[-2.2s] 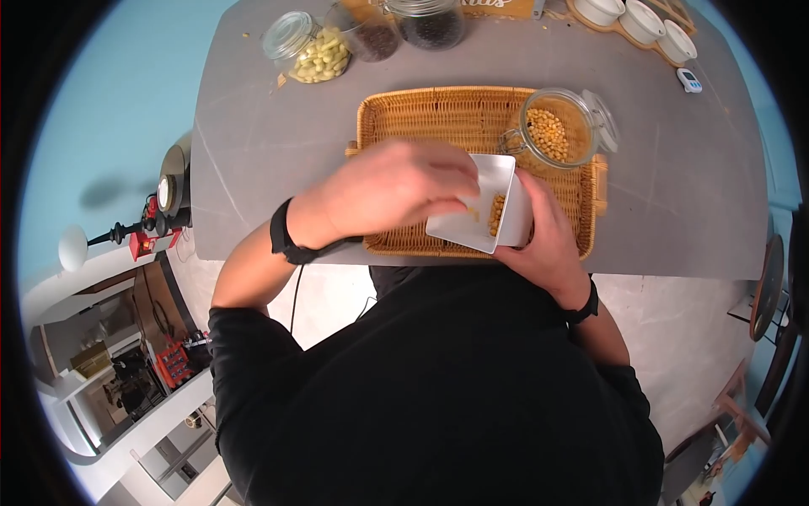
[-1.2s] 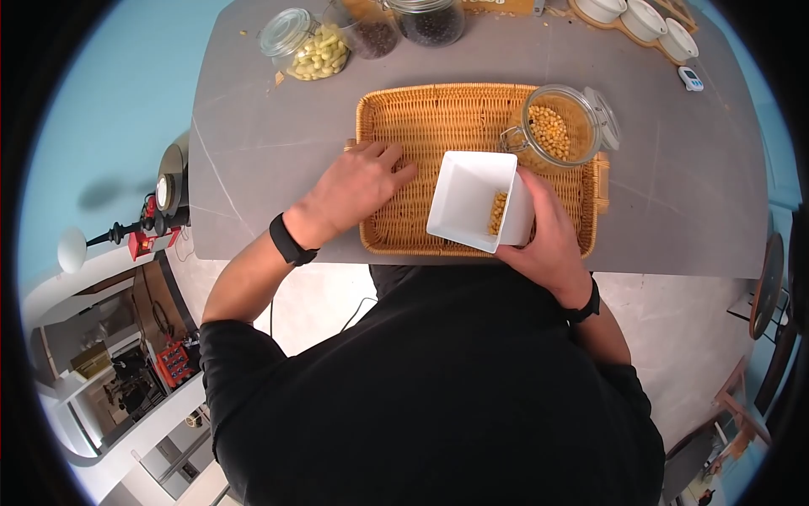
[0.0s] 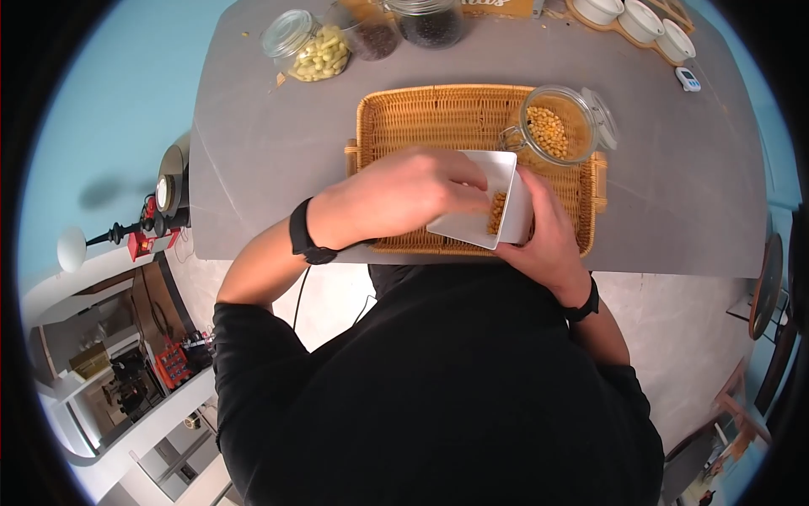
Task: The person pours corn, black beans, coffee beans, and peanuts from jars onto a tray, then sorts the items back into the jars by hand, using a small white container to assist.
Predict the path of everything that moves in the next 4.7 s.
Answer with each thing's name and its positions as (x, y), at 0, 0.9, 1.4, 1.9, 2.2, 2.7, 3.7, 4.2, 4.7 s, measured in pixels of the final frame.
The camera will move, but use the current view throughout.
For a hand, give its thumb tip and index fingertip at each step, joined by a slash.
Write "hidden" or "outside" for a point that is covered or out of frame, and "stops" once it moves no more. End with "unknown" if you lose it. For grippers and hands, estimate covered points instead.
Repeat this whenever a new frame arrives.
left hand: (445, 204)/(478, 197) (400, 218)/(403, 176) (380, 201)/(384, 165) (382, 196)/(386, 191) (387, 197)/(400, 182) (394, 190)/(406, 185) (420, 173)/(434, 156) (376, 201)/(376, 193) (384, 199)/(396, 186)

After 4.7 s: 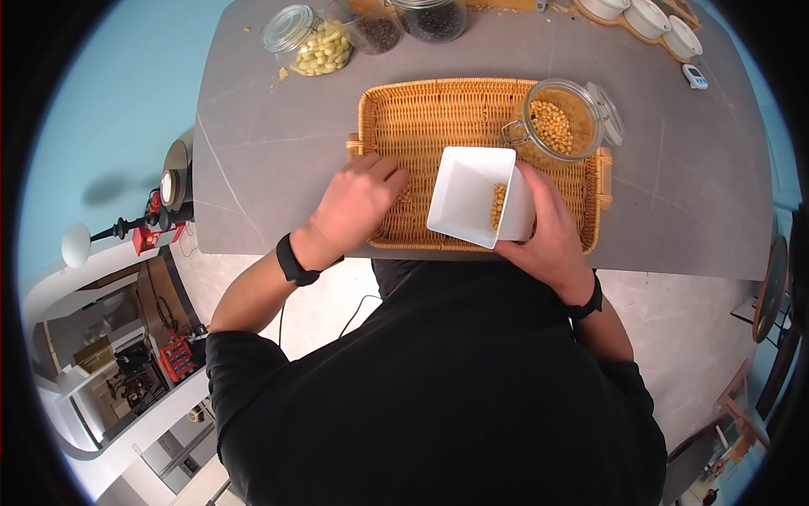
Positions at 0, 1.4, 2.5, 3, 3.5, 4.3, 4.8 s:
left hand: (386, 193)/(398, 180) (394, 189)/(401, 183) (379, 208)/(381, 195) (385, 173)/(383, 177) (393, 178)/(404, 170) (397, 193)/(399, 194) (395, 196)/(407, 187)

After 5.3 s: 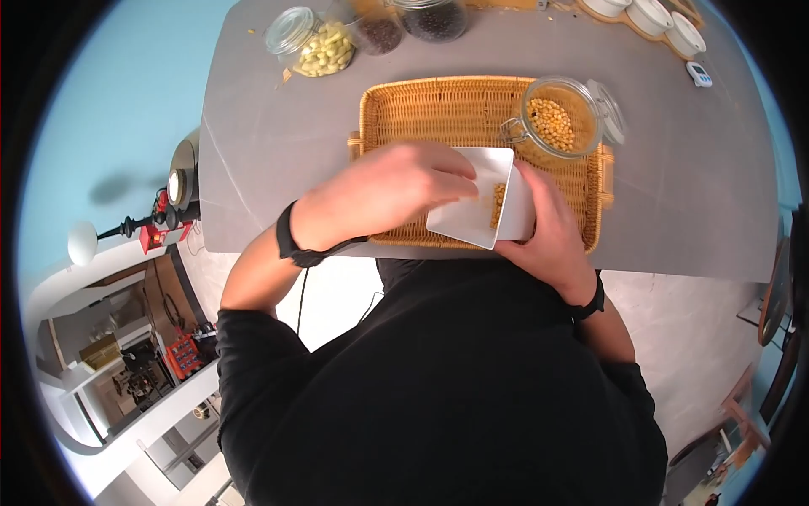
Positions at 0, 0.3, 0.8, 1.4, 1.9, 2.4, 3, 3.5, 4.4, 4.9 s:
left hand: (448, 198)/(468, 189) (386, 186)/(392, 179) (389, 179)/(397, 172) (388, 197)/(392, 190) (401, 208)/(419, 185) (406, 200)/(419, 196) (400, 181)/(408, 172) (402, 186)/(408, 168) (384, 184)/(385, 185) (405, 208)/(417, 188)

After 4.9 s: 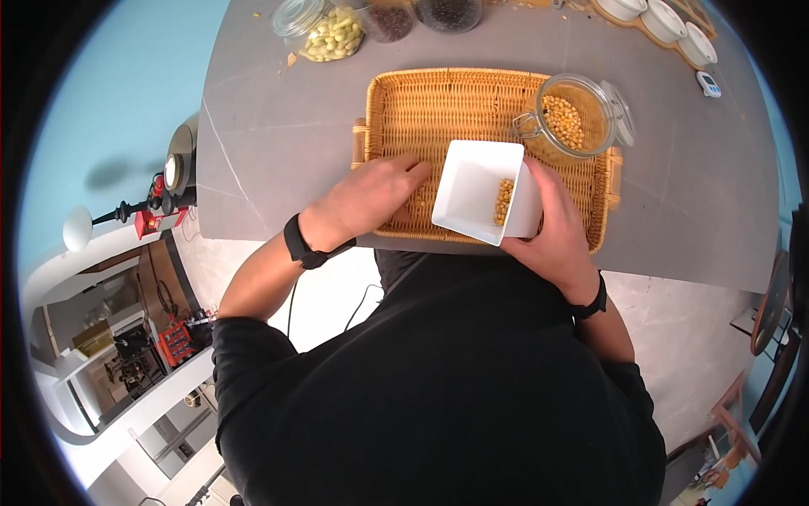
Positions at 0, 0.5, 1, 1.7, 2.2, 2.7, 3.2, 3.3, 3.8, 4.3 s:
left hand: (409, 198)/(423, 179) (409, 200)/(415, 183) (399, 207)/(418, 193) (396, 194)/(406, 186) (463, 204)/(480, 195) (424, 206)/(434, 185) (414, 200)/(415, 196) (409, 201)/(413, 195) (403, 193)/(412, 187) (451, 194)/(467, 187)

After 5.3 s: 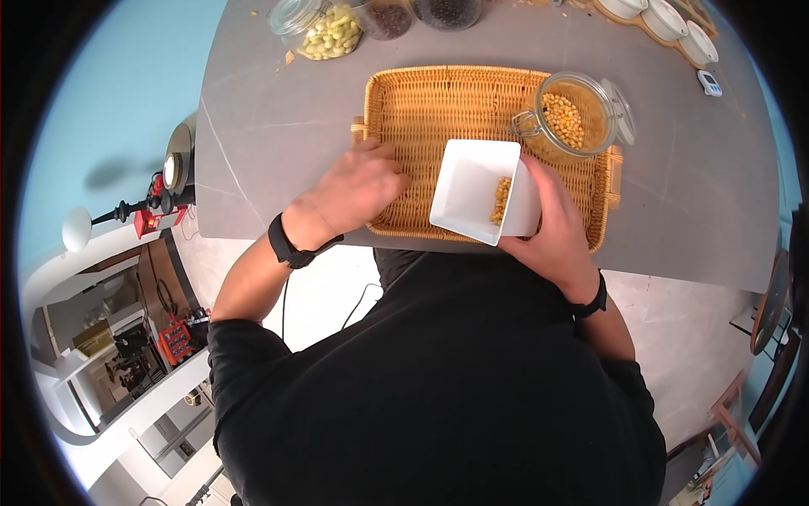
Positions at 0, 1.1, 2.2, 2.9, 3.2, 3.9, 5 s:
white square container: (484, 191) (488, 192) (520, 179) (517, 174) (511, 176) (491, 149) (602, 75)
bunch of yellow kernels: (501, 200) (502, 201) (518, 195) (522, 193) (522, 197) (471, 150) hidden
left hand: (389, 192)/(391, 190) (425, 170)/(430, 152) (442, 159)/(453, 144) (453, 176)/(460, 173) (429, 150)/(435, 137) (459, 199)/(439, 91) (504, 74)/outside
right hand: (492, 231)/(519, 157) (493, 233)/(524, 157) (506, 224)/(559, 153) (509, 215)/(559, 151) (508, 222)/(553, 153) (551, 250)/(592, 180) (661, 108)/(642, 97)

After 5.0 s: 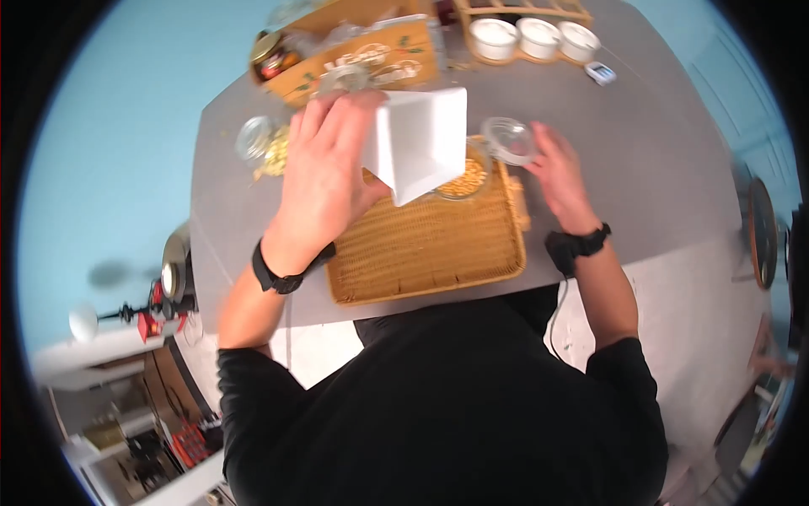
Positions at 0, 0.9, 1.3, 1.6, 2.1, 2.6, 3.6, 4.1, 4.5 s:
white square container: (411, 143) (257, 198) (267, 197) stops
clip-top glass jar of yellow kernels: (465, 172) (434, 179) (441, 179) (448, 174) (442, 175) (446, 178) (444, 184) (441, 188) (445, 183)
left hand: (377, 165)/(387, 97) (275, 219)/(250, 185) (276, 224)/(255, 198) (291, 253)/(285, 244) (423, 203)/(412, 180) (426, 200)/(414, 178) (424, 196)/(418, 179) (405, 201)/(420, 177) (419, 205)/(425, 193)
right hand: (538, 124)/(529, 123) (439, 207)/(408, 146) (435, 214)/(412, 145) (438, 209)/(419, 157) (439, 208)/(417, 157) (444, 207)/(415, 156) (419, 184)/(420, 167) (415, 186)/(419, 170) (415, 201)/(416, 171)

